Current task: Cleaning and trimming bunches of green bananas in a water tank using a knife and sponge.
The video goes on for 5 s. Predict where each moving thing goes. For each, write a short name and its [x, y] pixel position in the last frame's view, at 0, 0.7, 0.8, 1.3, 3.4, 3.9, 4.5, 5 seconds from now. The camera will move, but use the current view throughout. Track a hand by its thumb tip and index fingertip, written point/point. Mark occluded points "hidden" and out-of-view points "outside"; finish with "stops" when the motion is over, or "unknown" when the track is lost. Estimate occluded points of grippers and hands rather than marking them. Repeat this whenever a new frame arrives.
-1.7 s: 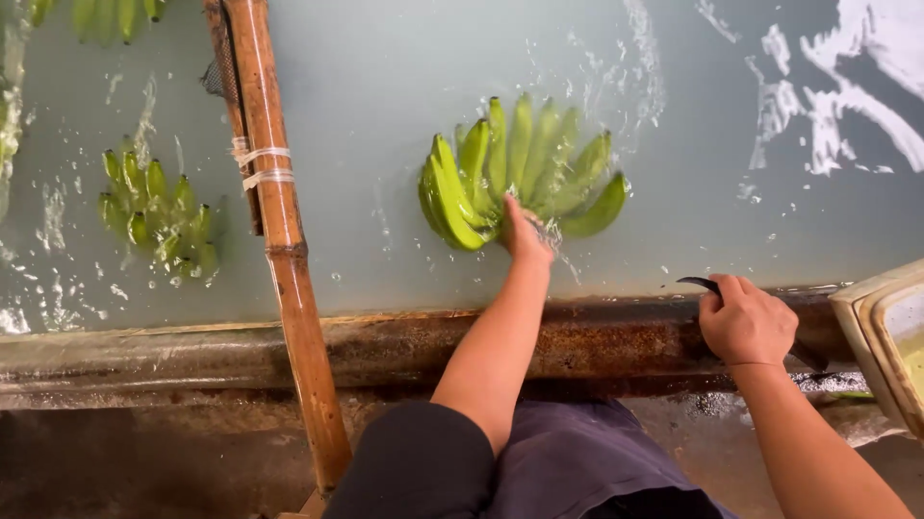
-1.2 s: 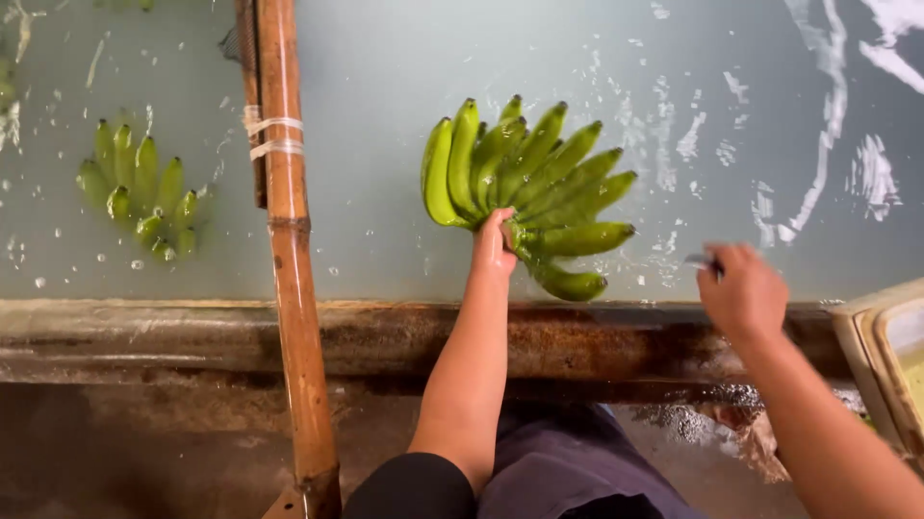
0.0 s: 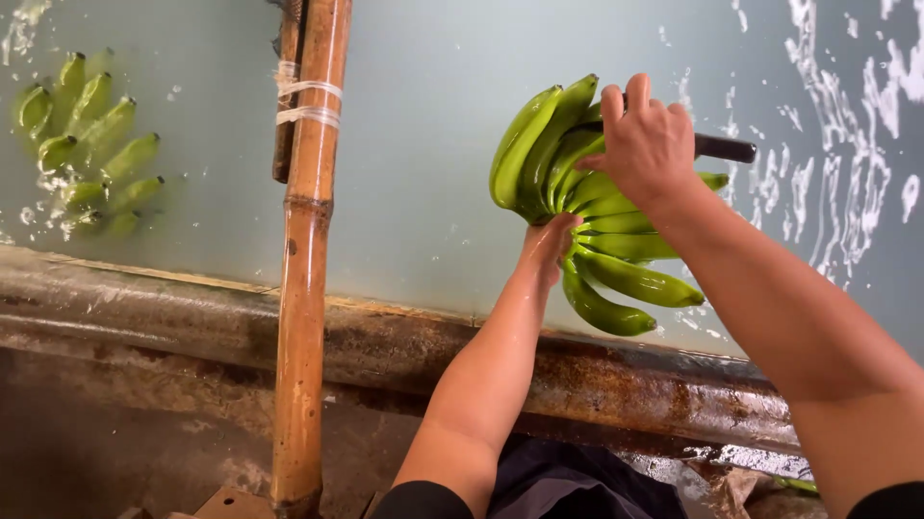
bunch of green bananas: [585, 202] [595, 201] [593, 204] [592, 213] [513, 193] [530, 180] [548, 180] [547, 178]
curved knife with black handle: [693, 143] [684, 45] [668, 60] [689, 60] hidden hidden hidden hidden
yellow sponge: outside outside outside outside outside [893, 358] [746, 217] [603, 158]
left hand: [576, 217]/[570, 217] [569, 219]/[555, 230] [569, 220]/[556, 229] [568, 224]/[560, 223] [503, 219]/[521, 231] [519, 209]/[522, 232] [534, 215]/[536, 233] [548, 221]/[551, 223]
right hand: [582, 170]/[617, 106] [633, 67]/[654, 62] [612, 88]/[646, 63] [659, 80]/[672, 77] outside unknown

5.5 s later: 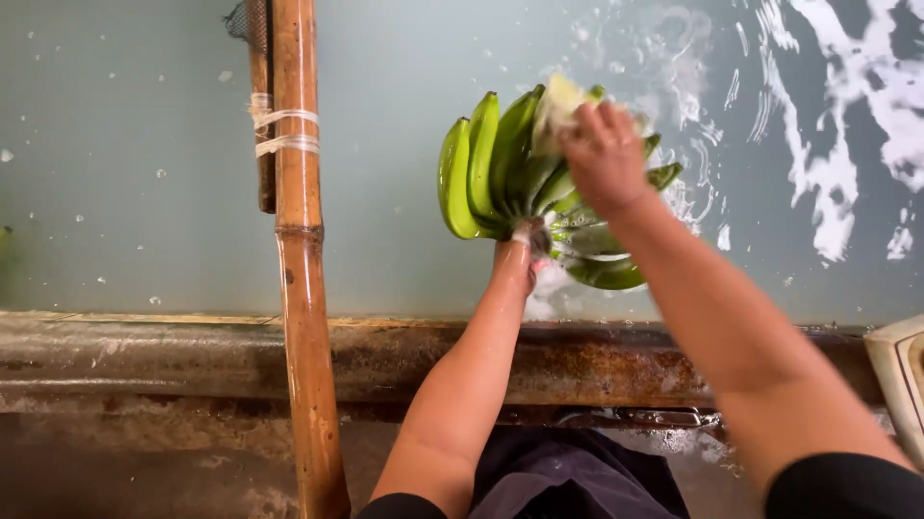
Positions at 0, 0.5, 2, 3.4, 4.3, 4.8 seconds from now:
bunch of green bananas: [537, 180] [549, 191] [518, 161] [521, 210] [575, 215] [541, 195]
yellow sponge: [560, 112] [563, 91] [698, 163] [671, 224] [681, 236] [506, 248]
left hand: [538, 222]/[532, 224] [543, 225]/[547, 228] [521, 209]/[525, 210] [450, 216]/[477, 208] [517, 229]/[522, 223] [485, 219]/[500, 213]
right hand: [571, 140]/[562, 137] [578, 125]/[566, 120] [711, 171]/[713, 181] [695, 225]/[717, 192] [687, 246]/[699, 227] [528, 278]/[517, 258]

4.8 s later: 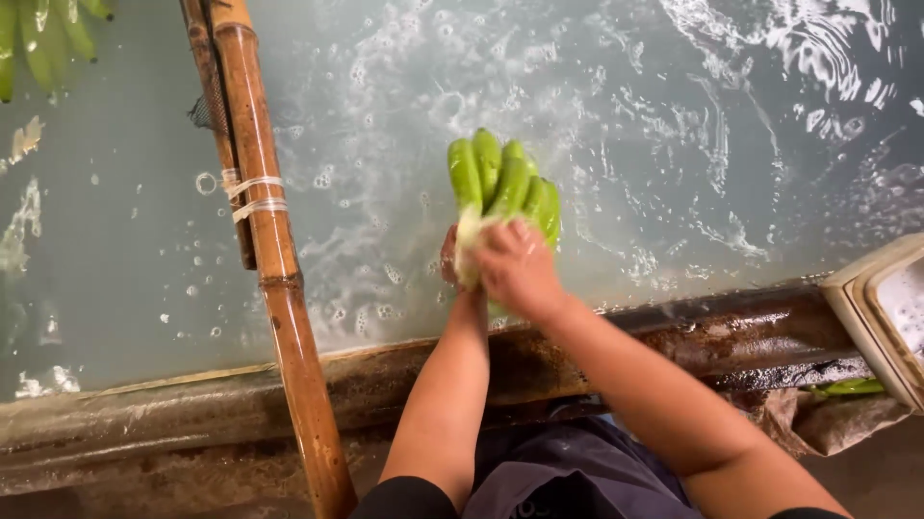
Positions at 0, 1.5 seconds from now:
bunch of green bananas: [502, 195] [333, 209]
yellow sponge: [474, 248] [913, 240]
left hand: [453, 225]/[470, 218] [305, 246]/[322, 237]
right hand: [492, 271]/[477, 254] [910, 251]/outside

